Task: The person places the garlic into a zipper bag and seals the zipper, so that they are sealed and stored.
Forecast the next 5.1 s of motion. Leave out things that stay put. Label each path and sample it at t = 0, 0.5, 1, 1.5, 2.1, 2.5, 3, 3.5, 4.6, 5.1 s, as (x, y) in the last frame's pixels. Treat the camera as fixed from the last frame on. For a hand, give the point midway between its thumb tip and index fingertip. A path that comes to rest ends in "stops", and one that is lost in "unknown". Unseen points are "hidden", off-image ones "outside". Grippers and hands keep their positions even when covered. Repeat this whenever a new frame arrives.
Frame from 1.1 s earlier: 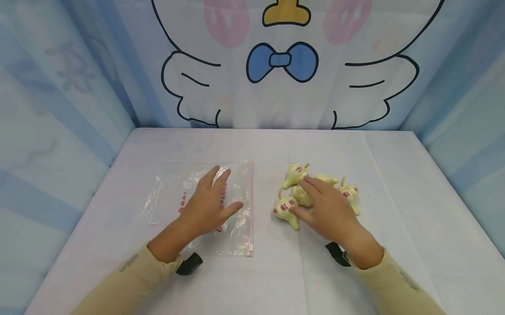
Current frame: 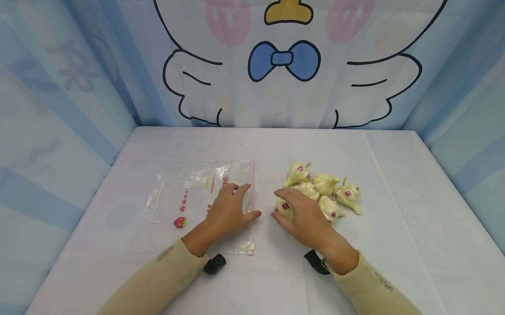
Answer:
clear zipper bag with pink strip: (202, 207) (203, 206) (202, 205) (203, 202) (212, 198) (213, 196) (215, 188) (219, 184) (230, 184) (232, 185)
left hand: (257, 198) (253, 195) (246, 195) (248, 192) (255, 192) (252, 192) (246, 186) (248, 187) (223, 169) (223, 169)
right hand: (275, 203) (274, 203) (273, 201) (266, 198) (261, 187) (260, 188) (261, 187) (260, 183) (264, 186) (268, 183)

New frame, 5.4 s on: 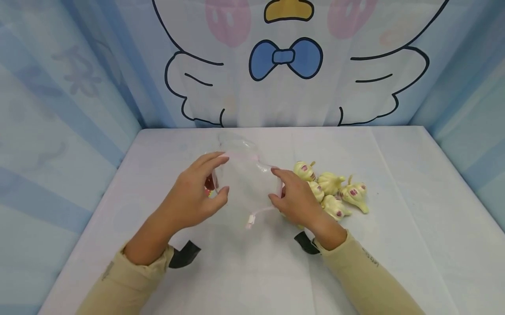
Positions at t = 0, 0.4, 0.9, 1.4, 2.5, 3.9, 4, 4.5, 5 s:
garlic bulb with purple marks: (288, 209) (288, 209) (288, 209) (288, 209) (288, 209) (288, 208) (288, 208) (287, 207) (280, 197)
right hand: (272, 182) (270, 181) (269, 181) (268, 183) (284, 182) (293, 205) (292, 205) (290, 206) (285, 198)

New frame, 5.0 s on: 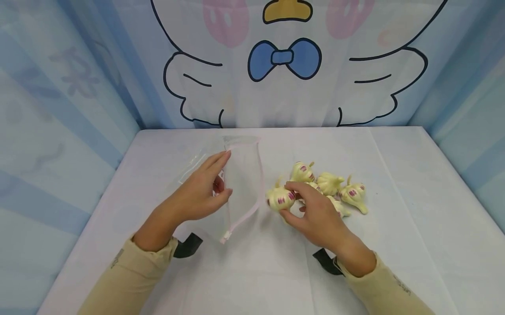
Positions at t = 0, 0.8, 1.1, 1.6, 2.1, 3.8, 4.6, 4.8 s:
garlic bulb with purple marks: (279, 199) (255, 191) (255, 193) (232, 185) stops
garlic bulb with purple marks: (312, 187) (312, 187) (312, 187) (312, 187) (312, 187) (308, 193) (300, 199) (296, 201)
right hand: (284, 199) (259, 190) (259, 189) (259, 187) (260, 189) (313, 186) (308, 189) (303, 193)

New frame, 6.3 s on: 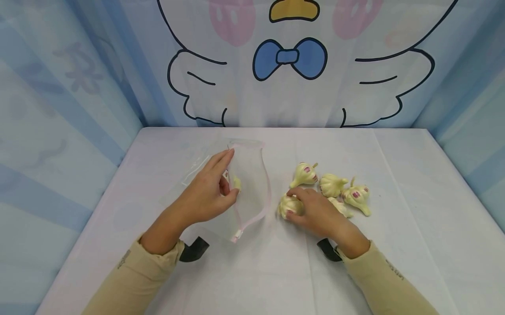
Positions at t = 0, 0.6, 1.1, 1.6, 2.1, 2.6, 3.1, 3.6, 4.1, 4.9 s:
clear zipper bag with pink strip: (226, 186) (226, 186) (226, 187) (227, 187) (228, 186) (228, 186) (230, 187) (234, 190) stops
garlic bulb with purple marks: (290, 207) (293, 207) (292, 207) (292, 206) (289, 203) (267, 198) (253, 191) (249, 190) stops
left hand: (237, 170) (237, 170) (236, 170) (237, 171) (237, 171) (239, 170) (240, 172) (245, 175) (249, 179) (252, 177)
right hand: (288, 205) (293, 204) (300, 202) (300, 204) (304, 203) (286, 199) (269, 196) (263, 194) stops

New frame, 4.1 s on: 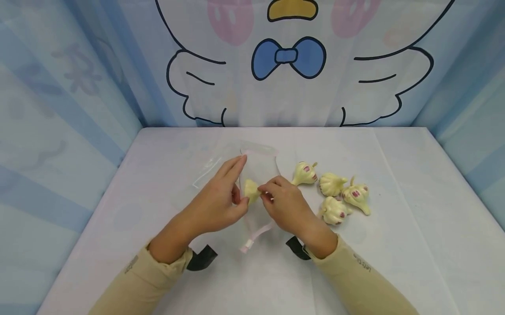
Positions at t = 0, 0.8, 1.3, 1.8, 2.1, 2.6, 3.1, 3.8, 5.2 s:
clear zipper bag with pink strip: (236, 192) (235, 190) (234, 189) (232, 190) (230, 190) (228, 190) stops
garlic bulb with purple marks: (334, 210) (334, 210) (334, 210) (334, 210) (334, 210) (334, 210) (334, 210) (329, 208) (315, 210)
right hand: (262, 192) (261, 194) (256, 197) (256, 196) (267, 195) (297, 193) (330, 198) (332, 209) (325, 209)

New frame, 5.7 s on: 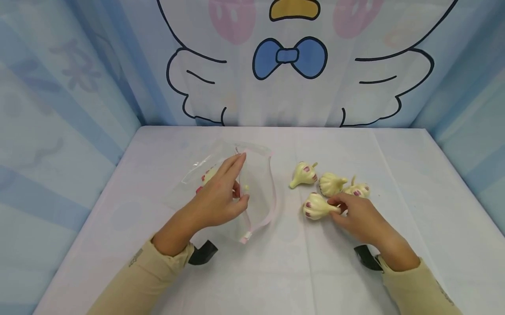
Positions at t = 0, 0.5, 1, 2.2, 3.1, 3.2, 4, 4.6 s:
garlic bulb with purple marks: (316, 207) (313, 204) (295, 201) (266, 201) (258, 198) (257, 198) stops
right hand: (329, 208) (329, 205) (312, 204) (285, 205) (273, 203) (272, 203) (267, 200) (269, 199)

